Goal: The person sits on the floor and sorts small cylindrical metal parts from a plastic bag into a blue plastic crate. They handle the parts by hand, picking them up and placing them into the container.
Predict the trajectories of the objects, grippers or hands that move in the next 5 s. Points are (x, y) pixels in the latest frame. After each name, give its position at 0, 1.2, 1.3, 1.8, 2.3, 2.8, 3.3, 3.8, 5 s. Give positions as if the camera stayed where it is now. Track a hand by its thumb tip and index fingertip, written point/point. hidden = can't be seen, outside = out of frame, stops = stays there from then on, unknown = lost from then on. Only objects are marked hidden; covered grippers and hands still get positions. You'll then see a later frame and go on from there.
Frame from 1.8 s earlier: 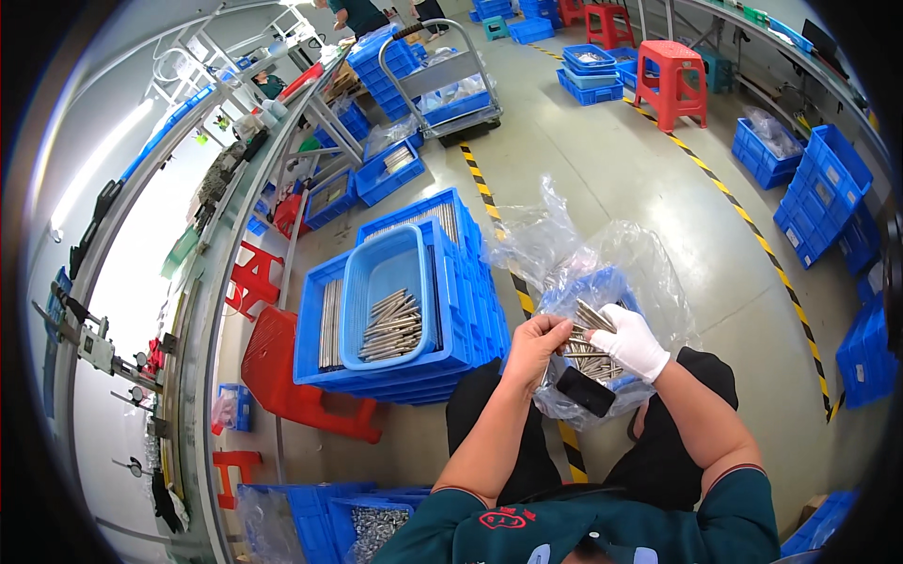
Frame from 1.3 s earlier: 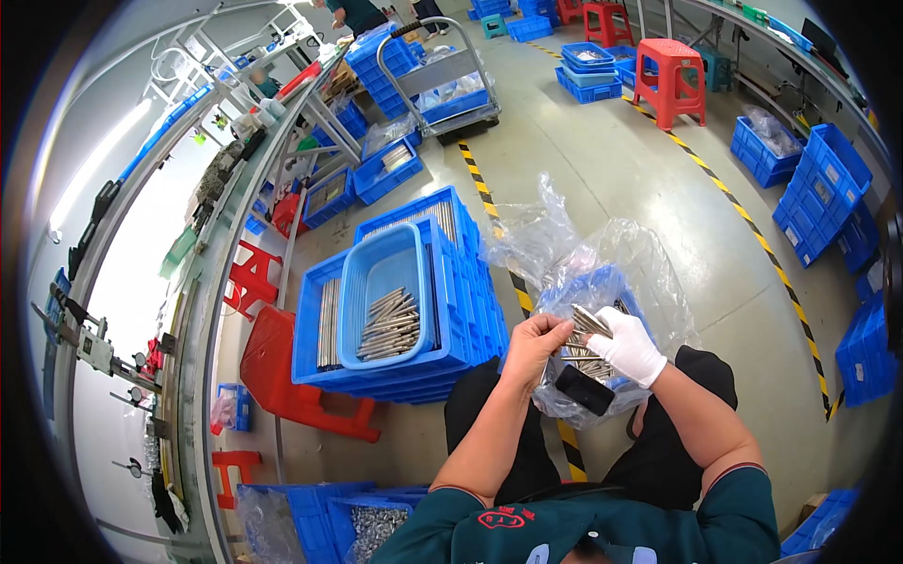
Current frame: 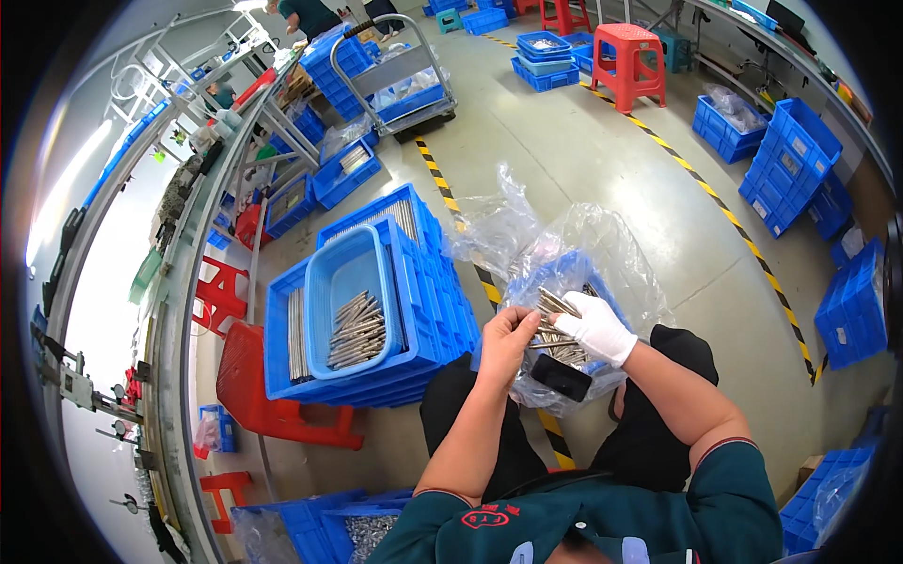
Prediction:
bundle of metal rods: (556, 312) (557, 329) (556, 329) (554, 319) (553, 323) (552, 334) (560, 318) (556, 318) (559, 326)
right hand: (554, 319)/(559, 318) (556, 335)/(560, 339) (555, 335)/(560, 337) (558, 322)/(562, 327) (553, 326)/(562, 333) (553, 335)/(563, 333) (559, 327)/(570, 327) (557, 327)/(564, 333) (562, 328)/(556, 329)

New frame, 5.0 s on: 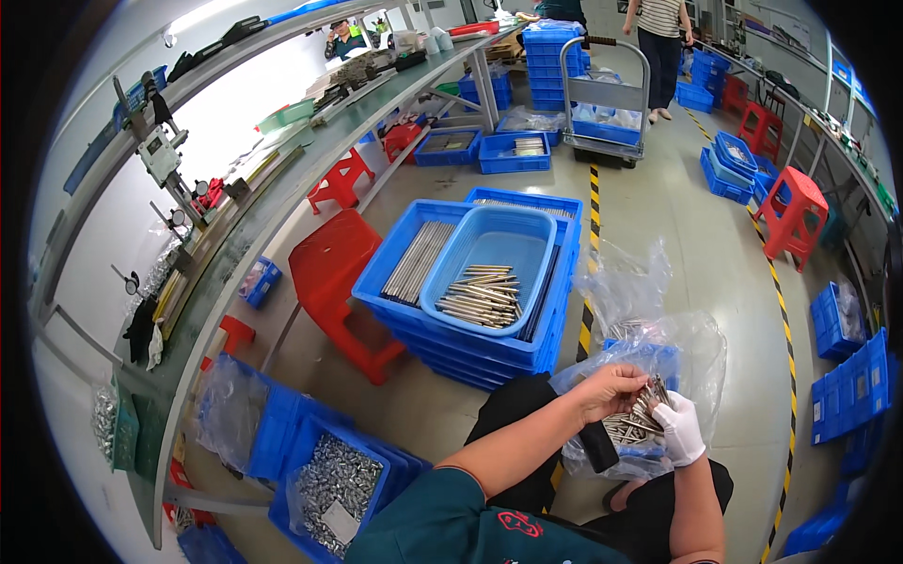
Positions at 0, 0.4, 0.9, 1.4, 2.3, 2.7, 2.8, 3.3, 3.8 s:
bundle of metal rods: (652, 400) (650, 401) (654, 402) (649, 403) (644, 404) (636, 413) stops
left hand: (644, 377)/(647, 382) (645, 380)/(647, 384) (647, 385)/(647, 385) (646, 381)/(646, 379) (638, 384)/(640, 381) (633, 378)/(635, 377) (633, 379)/(635, 378) (634, 390)/(634, 386) (621, 351)/(624, 356)
right hand: (654, 403)/(648, 401) (654, 398)/(649, 399) (658, 395)/(652, 402) (650, 398)/(644, 407) (644, 401)/(635, 410) (636, 408)/(630, 422) (634, 408)/(627, 422) (632, 414)/(629, 430) (641, 403)/(634, 417)

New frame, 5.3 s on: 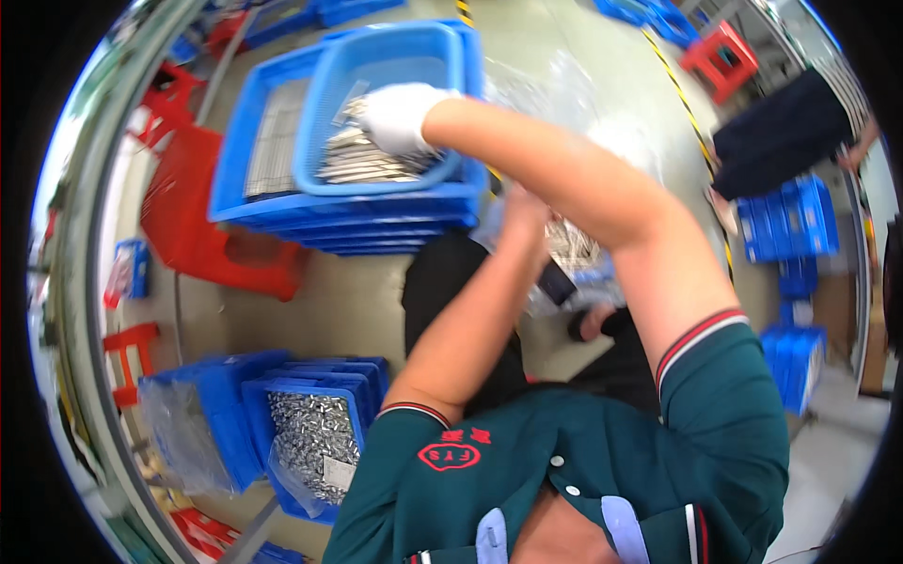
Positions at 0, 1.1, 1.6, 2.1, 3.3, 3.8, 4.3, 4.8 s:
small metal gauge pin: hidden (563, 188) (570, 189) (588, 186) (570, 190) (574, 192) hidden hidden
left hand: (543, 163)/(548, 165) (553, 178)/(559, 188) (565, 183)/(571, 192) (576, 188)/(584, 195) (562, 179)/(571, 189) (567, 182)/(574, 191) (561, 188)/(568, 198) (553, 187)/(559, 196)
right hand: (383, 132)/(378, 124) (526, 196)/(536, 179) (539, 200)/(544, 188) (554, 232)/(553, 227) (556, 251)/(553, 248) (537, 250)/(534, 251) (579, 237)/(579, 244) (580, 237)/(581, 234)

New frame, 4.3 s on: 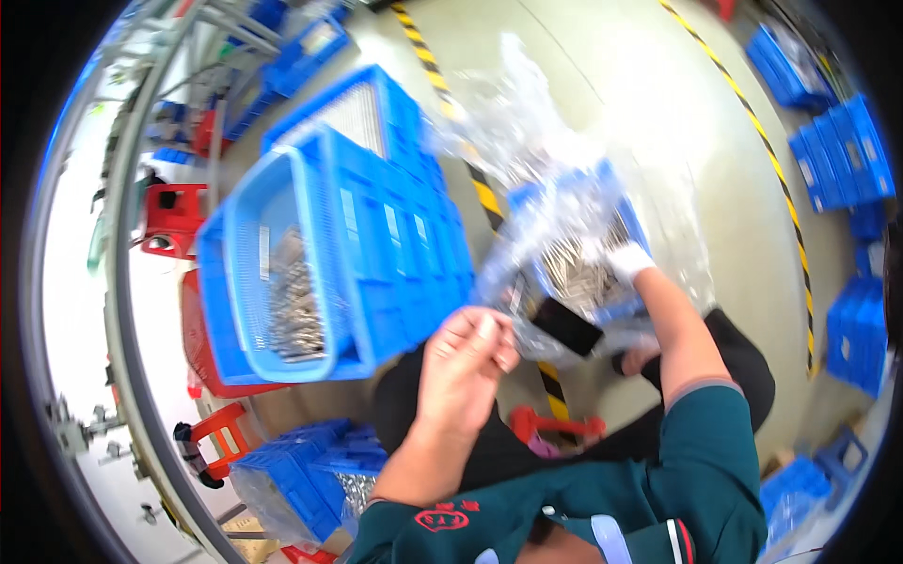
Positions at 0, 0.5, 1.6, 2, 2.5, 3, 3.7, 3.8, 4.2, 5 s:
bundle of metal rods: (593, 251) (595, 255) (558, 374) (558, 352) (604, 324) (616, 319) (615, 318) (616, 317) (620, 316) (602, 322)
left hand: (482, 322)/(500, 326) (473, 319)/(491, 321) (494, 264)/(517, 277) (481, 271)/(501, 277) (519, 311)/(539, 311) (539, 316)/(553, 312) (551, 319)/(563, 318) (548, 316)/(562, 317) (549, 324)/(566, 329) (554, 322)/(553, 322)
right hand: (607, 256)/(611, 261) (604, 261)/(607, 255) (556, 370)/(557, 375) (561, 365)/(562, 369) (596, 349)/(597, 346) (606, 350)/(611, 339) (602, 346)/(602, 332) (604, 341)/(604, 327) (607, 343)/(606, 331) (590, 352)/(595, 336)

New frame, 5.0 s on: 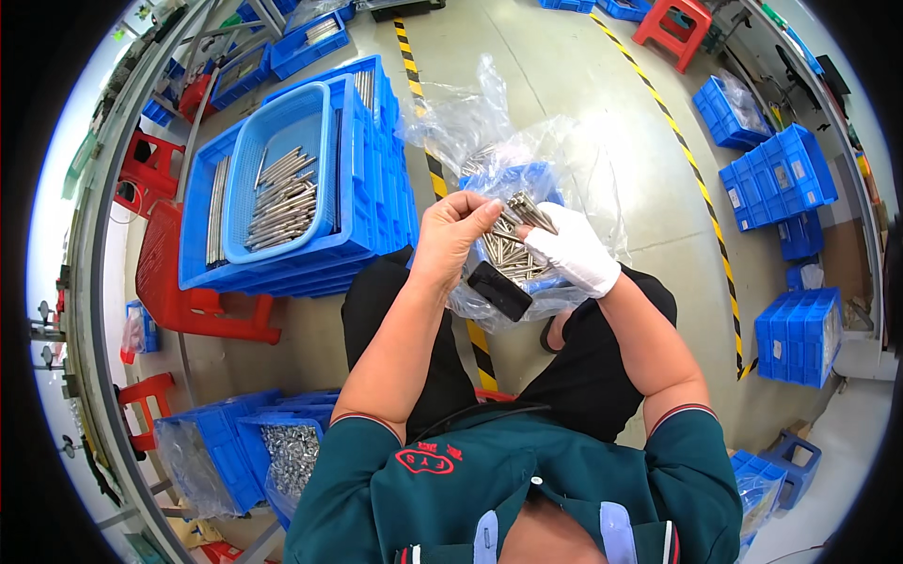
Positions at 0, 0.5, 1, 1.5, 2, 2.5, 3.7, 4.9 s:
bundle of metal rods: (531, 214) (526, 224) (526, 228) (527, 225) (528, 217) (522, 213) (527, 232) (533, 239)
left hand: (496, 203)/(495, 210) (499, 217)/(492, 227) (500, 224)/(498, 226) (493, 216)/(496, 224) (503, 217)/(504, 219) (479, 204)/(480, 205) (507, 222)/(505, 227) (506, 231)/(510, 230)

